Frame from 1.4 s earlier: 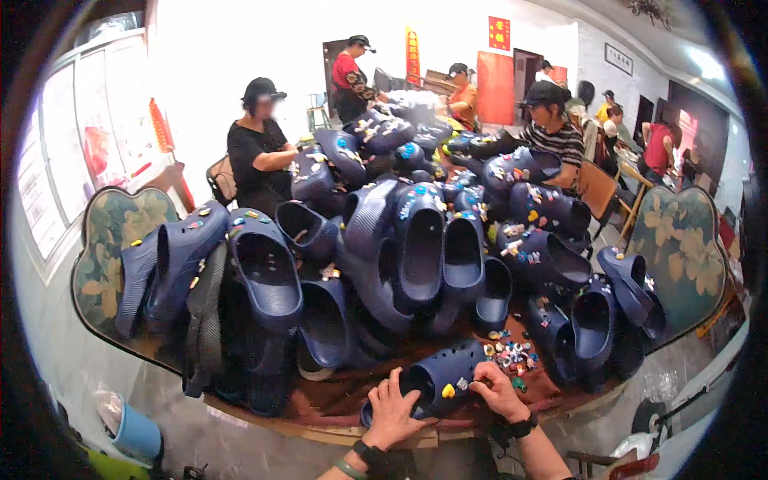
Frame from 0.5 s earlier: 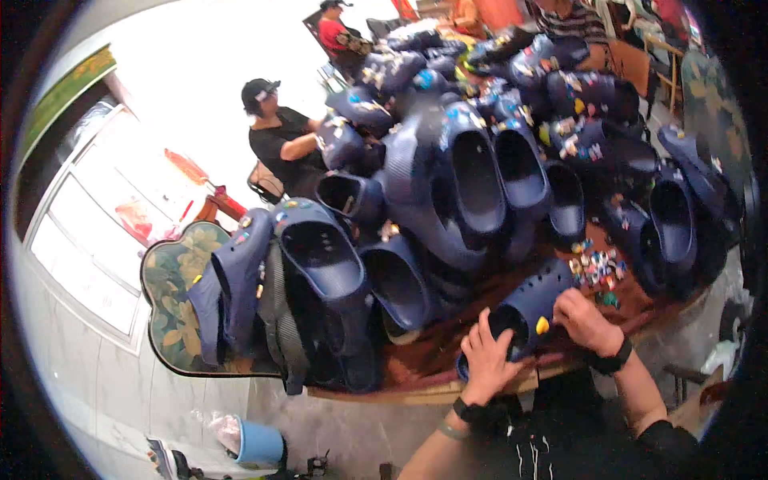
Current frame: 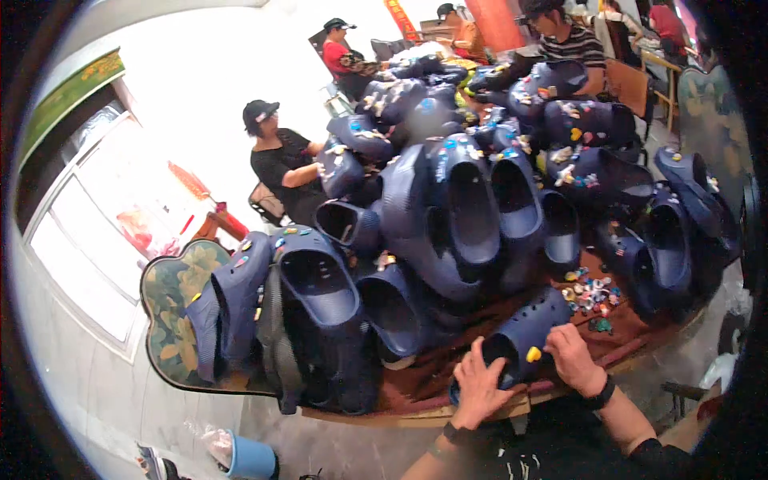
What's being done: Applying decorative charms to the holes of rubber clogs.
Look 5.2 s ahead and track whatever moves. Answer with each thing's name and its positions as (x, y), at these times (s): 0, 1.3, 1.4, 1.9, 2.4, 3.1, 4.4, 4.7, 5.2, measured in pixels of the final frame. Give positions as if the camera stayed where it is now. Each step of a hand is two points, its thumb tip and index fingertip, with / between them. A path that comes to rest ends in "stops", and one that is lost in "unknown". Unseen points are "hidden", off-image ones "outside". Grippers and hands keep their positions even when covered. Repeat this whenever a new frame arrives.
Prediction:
yellow heart charm: (534, 354) (534, 354) (534, 354) (534, 354) (534, 354) (527, 373) (581, 325) hidden hidden
left hand: (520, 384)/(500, 356) (524, 361)/(527, 361) (521, 359)/(527, 361) (523, 352)/(531, 351) (516, 358)/(506, 364) (512, 378)/(509, 362) (500, 379)/(492, 369) (482, 413)/(462, 355) (512, 421)/(476, 366)
right hand: (545, 346)/(548, 341) (541, 362)/(541, 360) (541, 363)/(540, 360) (545, 367)/(542, 365) (538, 371)/(537, 364) (525, 380)/(525, 361) (553, 336)/(561, 325) (577, 310)/(583, 295) (566, 275)/(566, 274)

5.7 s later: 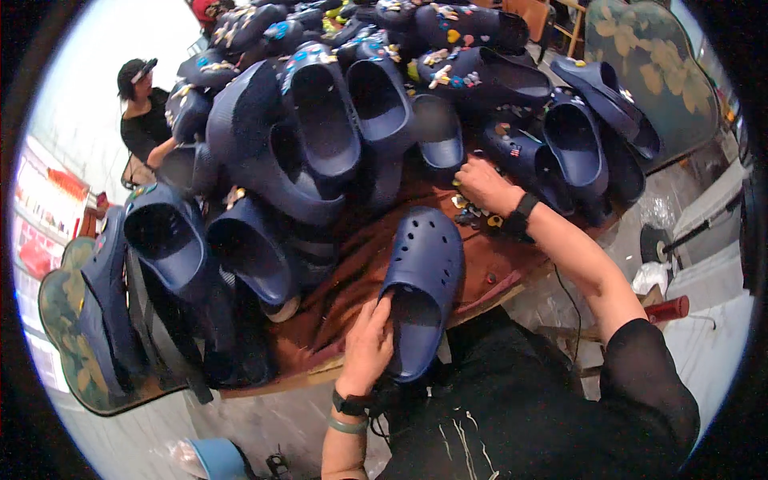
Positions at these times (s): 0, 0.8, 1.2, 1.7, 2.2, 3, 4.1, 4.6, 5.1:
navy rubber clog: (420, 286) (410, 278) (404, 302) (406, 295) (403, 288) (407, 276) (402, 271) (412, 279) (415, 283)
round yellow smiley charm: hidden (454, 184) (394, 249) stops
yellow and orange charm: hidden hidden hidden hidden hidden hidden (422, 278) (431, 294) (429, 290)
left hand: (395, 325)/(387, 296) (430, 332)/(398, 286) (439, 325)/(396, 285) (435, 321)/(394, 280) (435, 328)/(395, 288) (429, 318)/(363, 282) (424, 313)/(382, 282) (434, 316)/(405, 290) (438, 317)/(405, 299)
right hand: (463, 186)/(463, 186) (459, 189)/(460, 185) (403, 255)/(398, 249) (401, 253)/(398, 247) (426, 282)/(413, 265) (466, 201)/(459, 195) (430, 287)/(429, 275) (446, 306)/(436, 300) (483, 235)/(482, 230)

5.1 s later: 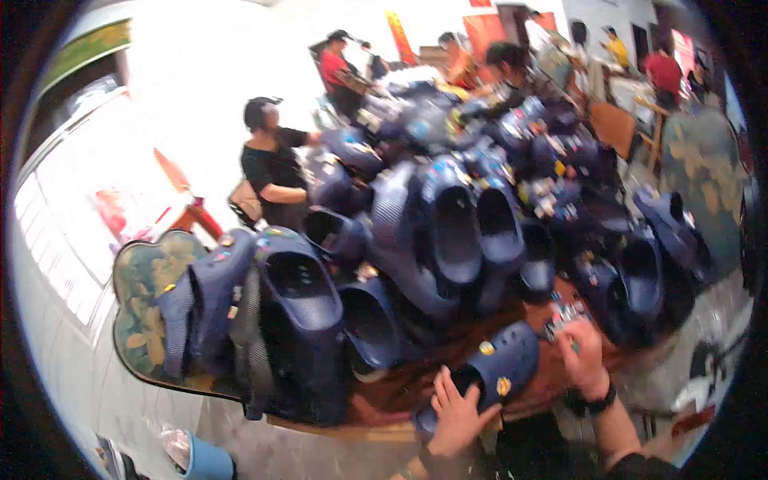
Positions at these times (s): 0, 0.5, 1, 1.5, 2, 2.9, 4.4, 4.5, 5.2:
right hand: (551, 343)/(552, 339) (546, 347)/(545, 339) (544, 344)/(544, 337) (515, 382)/(512, 373) (509, 397)/(505, 374) (540, 377)/(542, 370) (507, 356)/(513, 323) (506, 356)/(512, 323) (536, 319)/(536, 308)

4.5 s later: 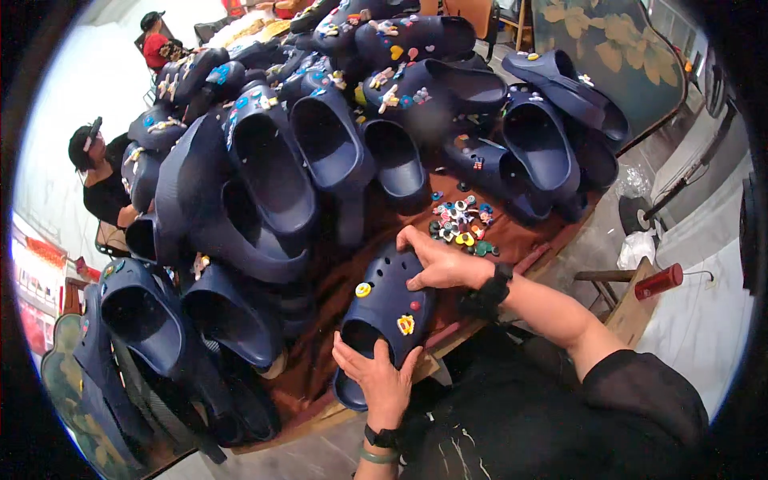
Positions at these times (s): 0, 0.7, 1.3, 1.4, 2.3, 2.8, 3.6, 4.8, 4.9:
right hand: (408, 288)/(400, 249) (430, 232)/(425, 220) (388, 265)/(383, 258) (387, 277)/(382, 274) (400, 278)/(388, 276) (385, 293)/(383, 287) (437, 230)/(434, 226) (391, 261)/(391, 258) (390, 259)/(390, 253)

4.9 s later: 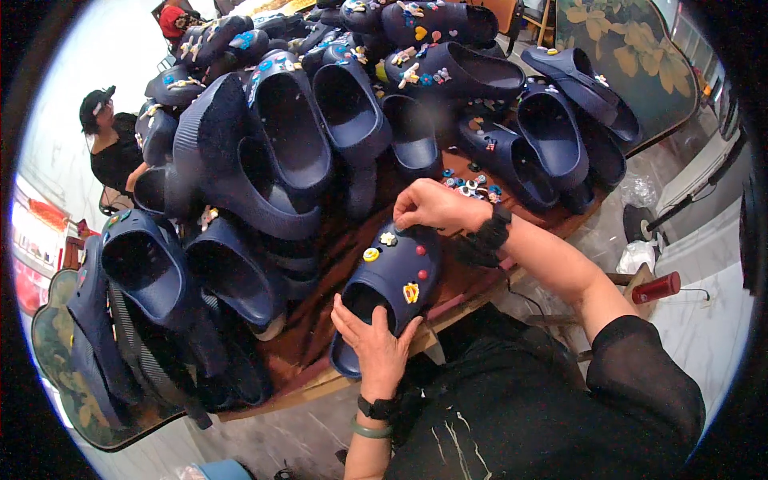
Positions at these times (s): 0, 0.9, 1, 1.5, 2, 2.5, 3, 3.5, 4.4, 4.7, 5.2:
navy rubber clog: (386, 288) (386, 289) (388, 286) (389, 285) (388, 288) (386, 289) (387, 283) (262, 253) (147, 180) (153, 167) (153, 167)
left hand: (415, 320)/(381, 311) (414, 321)/(379, 312) (414, 319)/(379, 310) (412, 320)/(380, 314) (413, 323)/(379, 315) (418, 321)/(384, 314) (349, 325)/(336, 320) (242, 347)/(232, 325) (149, 243)/(117, 233) (345, 360)/(327, 322) (374, 367)/(356, 342)
right hand: (399, 227)/(399, 222) (394, 231)/(392, 218) (408, 217)/(410, 209) (443, 218)/(445, 209) (420, 243)/(415, 234) (428, 252)/(415, 239) (440, 256)/(435, 230) (450, 269)/(448, 251) (433, 278)/(430, 268) (445, 282)/(441, 256) (423, 152)/(438, 146)

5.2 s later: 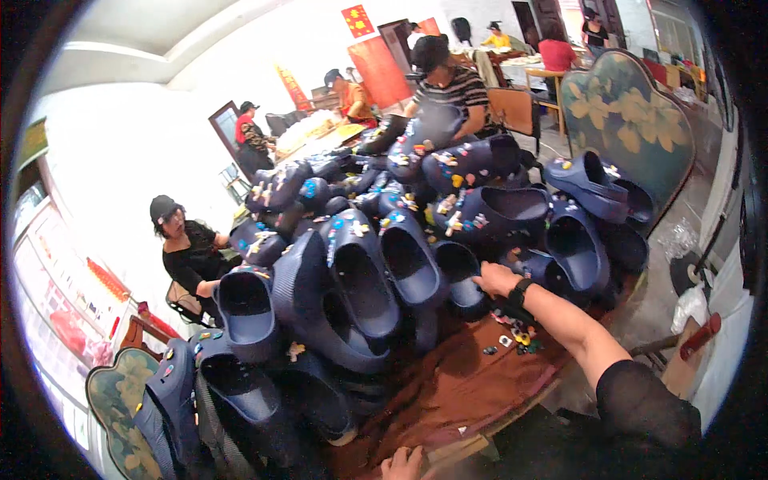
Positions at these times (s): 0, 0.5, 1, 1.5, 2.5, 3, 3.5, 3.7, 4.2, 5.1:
navy rubber clog with green charm: (410, 258) (416, 259) (452, 321) (456, 415) stops
round orange charm: hidden hidden (426, 258) (426, 258) (459, 333) (475, 370) hidden hidden hidden hidden
left hand: (433, 467)/(418, 448) (434, 461)/(420, 446) (462, 418)/(425, 394) (421, 448)/(415, 423) (459, 433)/(452, 443) (466, 433)/(453, 445) (465, 431)/(451, 444) (461, 431)/(450, 440) (459, 433)/(451, 440) (475, 432)/(447, 414)
right hand: (473, 283)/(485, 274) (431, 267)/(440, 276) (479, 359)/(482, 333) (487, 394)/(483, 351) (464, 384)/(459, 380) (469, 380)/(466, 355) (479, 339)/(484, 341) (485, 355)/(480, 351) (474, 375)/(480, 365) (465, 383)/(458, 375)

